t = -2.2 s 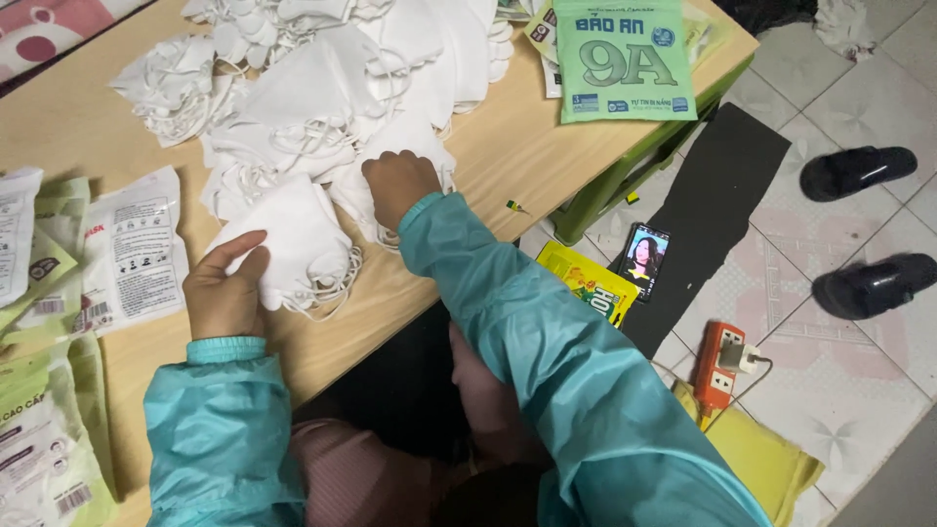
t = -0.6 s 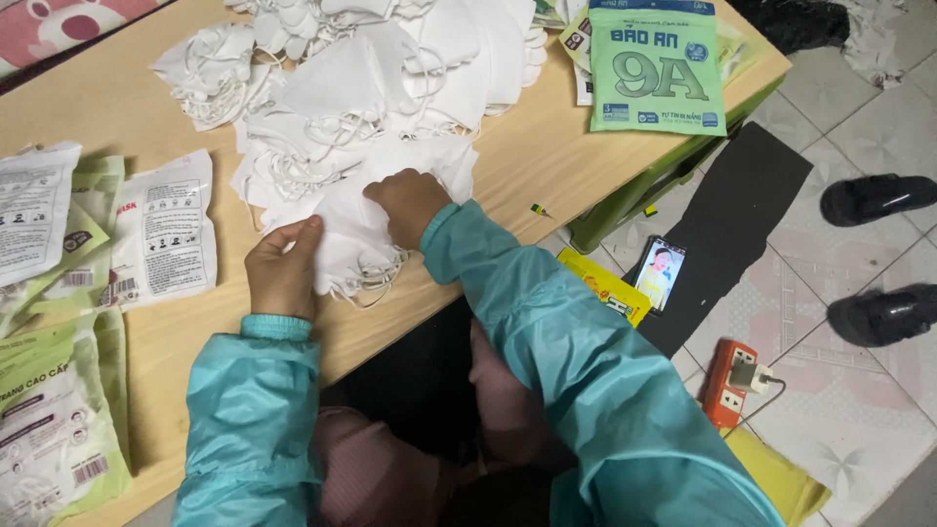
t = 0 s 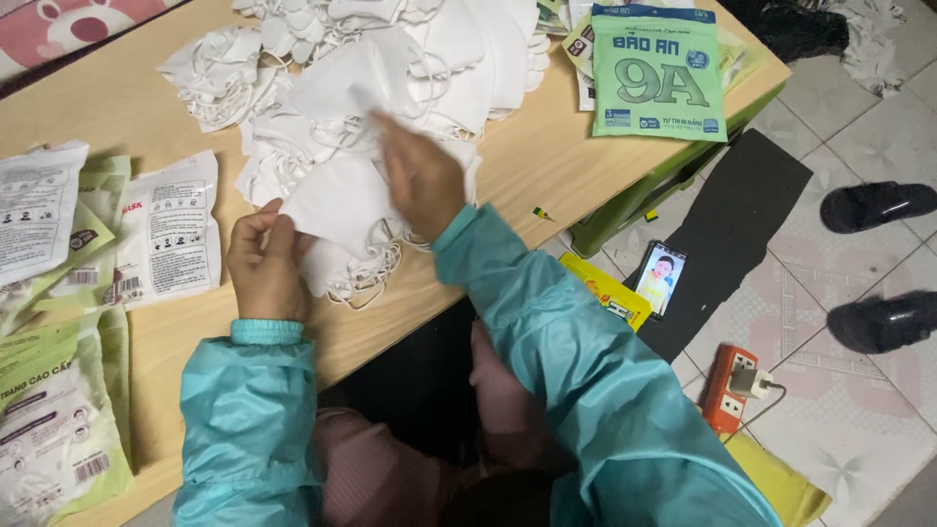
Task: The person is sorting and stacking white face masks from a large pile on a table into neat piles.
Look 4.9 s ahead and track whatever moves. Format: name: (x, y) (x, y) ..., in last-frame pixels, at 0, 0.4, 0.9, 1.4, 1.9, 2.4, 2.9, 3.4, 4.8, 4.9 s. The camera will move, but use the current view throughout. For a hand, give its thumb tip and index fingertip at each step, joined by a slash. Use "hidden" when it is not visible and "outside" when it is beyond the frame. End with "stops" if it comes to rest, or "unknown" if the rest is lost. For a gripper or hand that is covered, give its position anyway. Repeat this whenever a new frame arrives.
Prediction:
stack of white face masks: (343, 243) (317, 219) (259, 219) (285, 219) (280, 221) (316, 240) (318, 241) (326, 253) (340, 240) (339, 241)
small pile of white face masks: hidden hidden (349, 247) (361, 264) (435, 177) (403, 192) stops
white face mask: hidden hidden hidden hidden hidden hidden (402, 177) (339, 182) (339, 232) (338, 233)
left hand: (284, 220)/(281, 222) (286, 213)/(262, 209) (214, 242)/(169, 210) (242, 239)/(242, 213) (239, 242)/(236, 213) (269, 238)/(274, 215) (281, 242)/(279, 220) (278, 211)/(290, 212) (298, 226)/(297, 219) (298, 232)/(292, 218)
right hand: (387, 144)/(377, 114) (307, 258)/(297, 226) (354, 237)/(357, 180) (334, 247)/(333, 203) (430, 160)/(431, 114) (439, 125)/(437, 124) (421, 154)/(418, 125) (369, 152)/(370, 121) (372, 157)/(372, 134) (410, 151)/(415, 120)

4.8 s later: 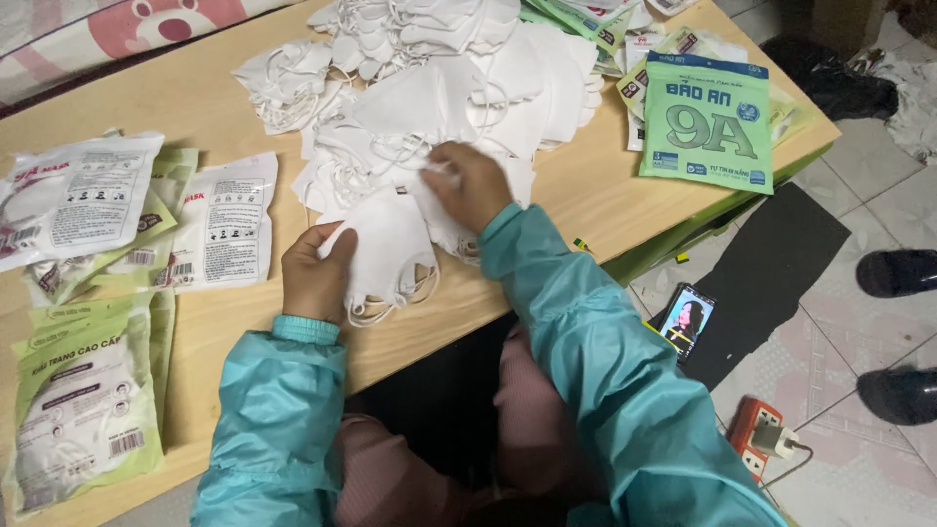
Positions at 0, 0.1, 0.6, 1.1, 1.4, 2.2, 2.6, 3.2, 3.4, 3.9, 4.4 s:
stack of white face masks: (385, 249) (384, 249) (380, 252) (384, 245) (382, 245) (380, 249) (382, 250) (376, 265) (380, 263) (374, 256) (370, 250)
white face mask: hidden (447, 197) (444, 182) (384, 234) (382, 237) hidden hidden hidden hidden hidden hidden
left hand: (349, 232)/(347, 225) (348, 238)/(343, 224) (344, 242)/(347, 224) (353, 230)/(354, 233) (346, 233)/(348, 235) (342, 241)/(340, 231) (346, 242)/(327, 210) (342, 205)/(351, 225) (354, 234)/(351, 229) (337, 232)/(324, 227) (331, 238)/(335, 231)
right hand: (426, 174)/(429, 154) (460, 172)/(468, 144) (465, 146)/(470, 140) (406, 175)/(407, 160) (468, 185)/(484, 150) (434, 227)/(441, 186) (461, 208)/(454, 203) (391, 234)/(378, 225) (391, 215)/(382, 203) (484, 171)/(495, 142) (492, 184)/(486, 178)

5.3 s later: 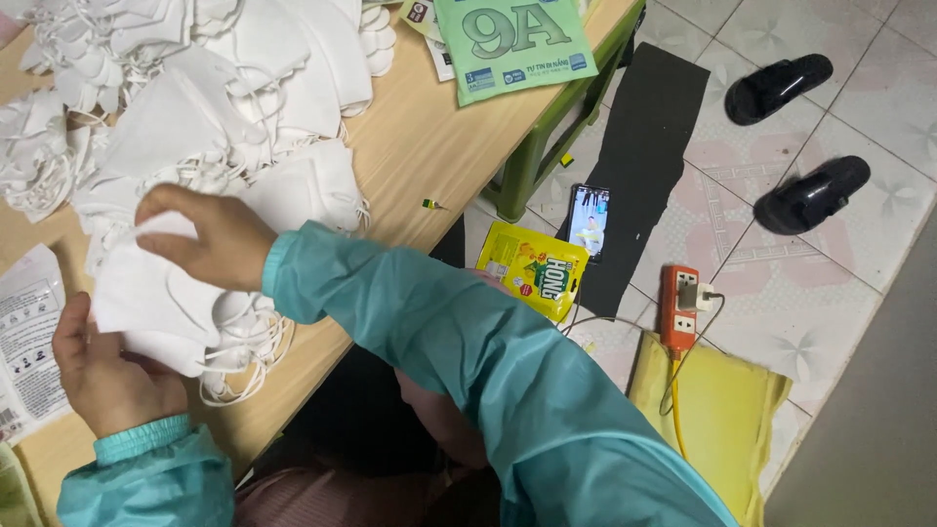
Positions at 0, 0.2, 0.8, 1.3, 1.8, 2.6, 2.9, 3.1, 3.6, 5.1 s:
stack of white face masks: (183, 325) (181, 329) (187, 304) (200, 314) (197, 292) (206, 316) (214, 294) (212, 296) (211, 295) (199, 296)
white face mask: (158, 285) (161, 304) (172, 296) hidden hidden hidden hidden hidden hidden hidden
white face mask: hidden hidden (270, 220) (183, 217) (185, 281) hidden hidden hidden hidden hidden
white face mask: hidden hidden hidden hidden (278, 207) (182, 220) (207, 284) (204, 285) hidden hidden
left hand: (114, 317)/(80, 302) (78, 299)/(81, 279) (121, 322)/(113, 302) (122, 317)/(106, 295) (139, 301)/(127, 296) (115, 287)/(146, 283) (164, 289)/(163, 285) (156, 297)/(156, 294) (156, 294)/(141, 288) (139, 314)/(136, 285)
right hand: (142, 241)/(140, 223) (161, 254)/(159, 238) (283, 214)/(289, 183) (201, 175)/(205, 154) (270, 173)/(276, 129) (201, 175)/(203, 160) (210, 211)/(204, 189) (298, 160)/(307, 125) (319, 149)/(307, 140) (311, 154)/(303, 147)

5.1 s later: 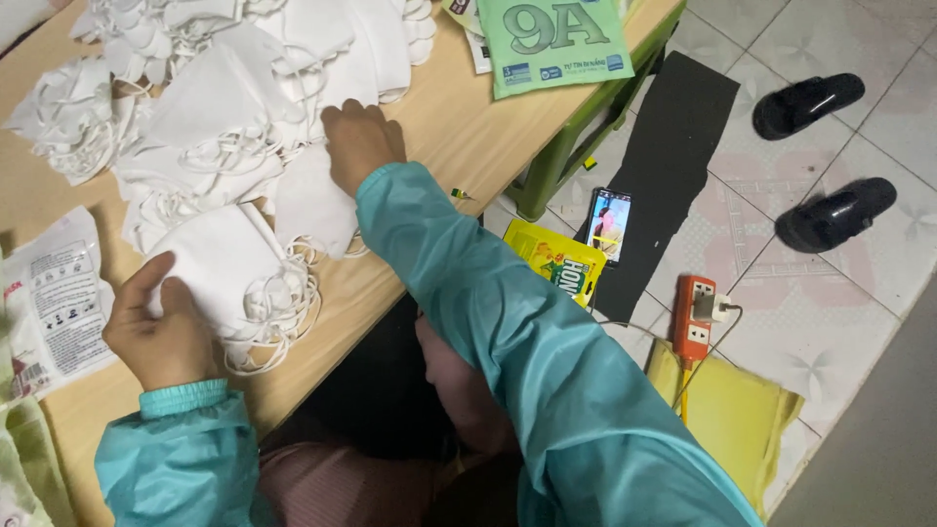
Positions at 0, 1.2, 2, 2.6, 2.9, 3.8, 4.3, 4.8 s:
stack of white face masks: (227, 274) (248, 294) (238, 273) (250, 296) (240, 277) (240, 292) (229, 275) (235, 275)
white face mask: (315, 198) (222, 255) (230, 262) hidden hidden hidden hidden hidden
white face mask: hidden hidden (309, 185) (228, 245) (235, 265) hidden hidden hidden
left hand: (169, 287)/(168, 258) (165, 258)/(171, 248) (175, 272)/(165, 275) (159, 271)/(155, 257) (195, 271)/(151, 243) (155, 258)/(192, 251) (167, 273)/(167, 261) (157, 269)/(158, 275)
right hand: (343, 143)/(337, 136) (224, 186)/(224, 178) (323, 179)/(342, 151) (241, 208)/(247, 195) (233, 207)/(244, 205) (214, 242)/(217, 236) (313, 214)/(309, 193) (282, 148)/(287, 149)

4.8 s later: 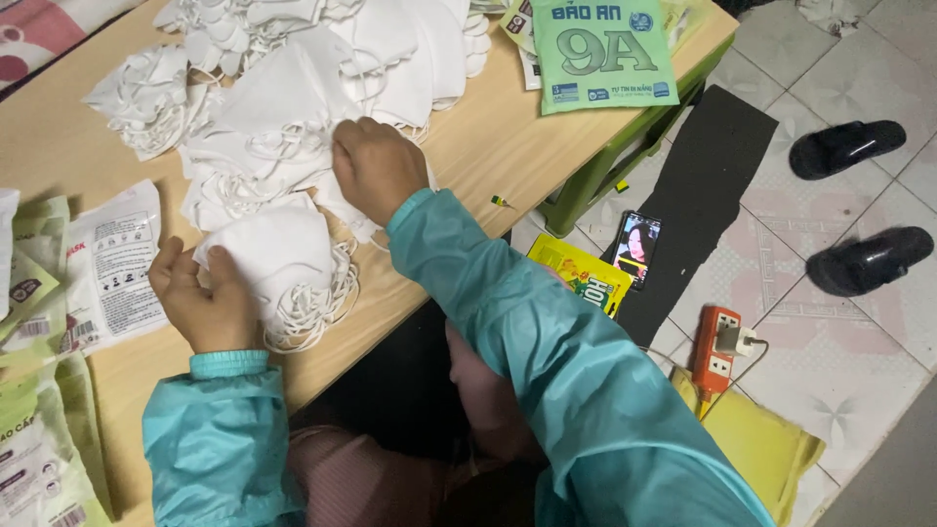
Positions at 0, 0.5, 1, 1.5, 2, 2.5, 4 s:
stack of white face masks: (278, 263) (273, 269) (287, 259) (284, 289) (272, 271) stops
left hand: (210, 251)/(209, 257) (239, 248)/(225, 241) (232, 262)/(235, 232) (225, 238)/(228, 287) (222, 269)/(216, 262) (228, 267)/(233, 249) (226, 258)/(220, 240)
right hand: (340, 148)/(344, 149) (258, 275)/(249, 256) (388, 201)/(376, 203) (266, 260)/(267, 251) (364, 208)/(347, 199) (336, 161)/(340, 164) (296, 191)/(292, 184)

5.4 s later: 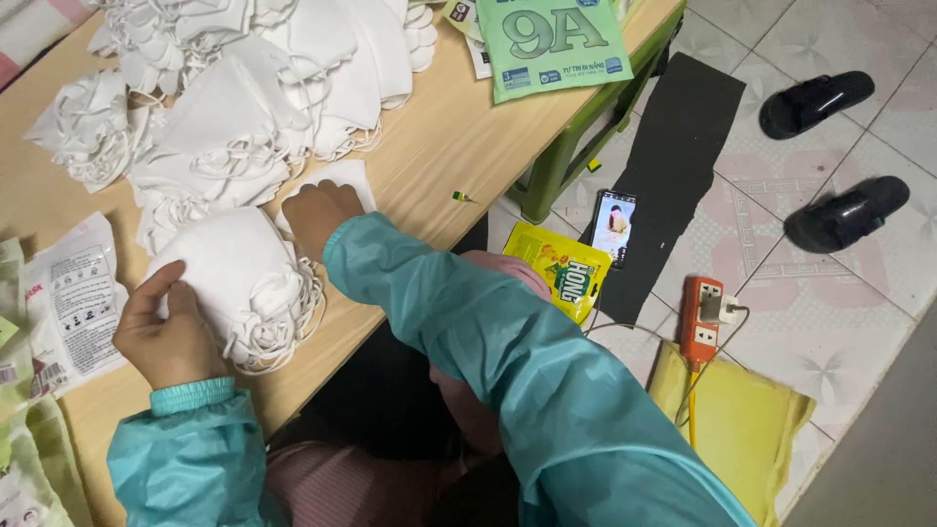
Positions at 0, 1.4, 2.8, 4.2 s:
white face mask: (331, 187) (308, 195) (210, 268) hidden
white face mask: hidden hidden (307, 209) (183, 154)
left hand: (181, 289)/(178, 266) (185, 288)/(178, 268) (171, 279)/(153, 268) (103, 284)/(146, 270)
right hand: (316, 232)/(305, 230) (309, 161)/(310, 138) (342, 199)/(325, 202) (248, 147)/(238, 135)

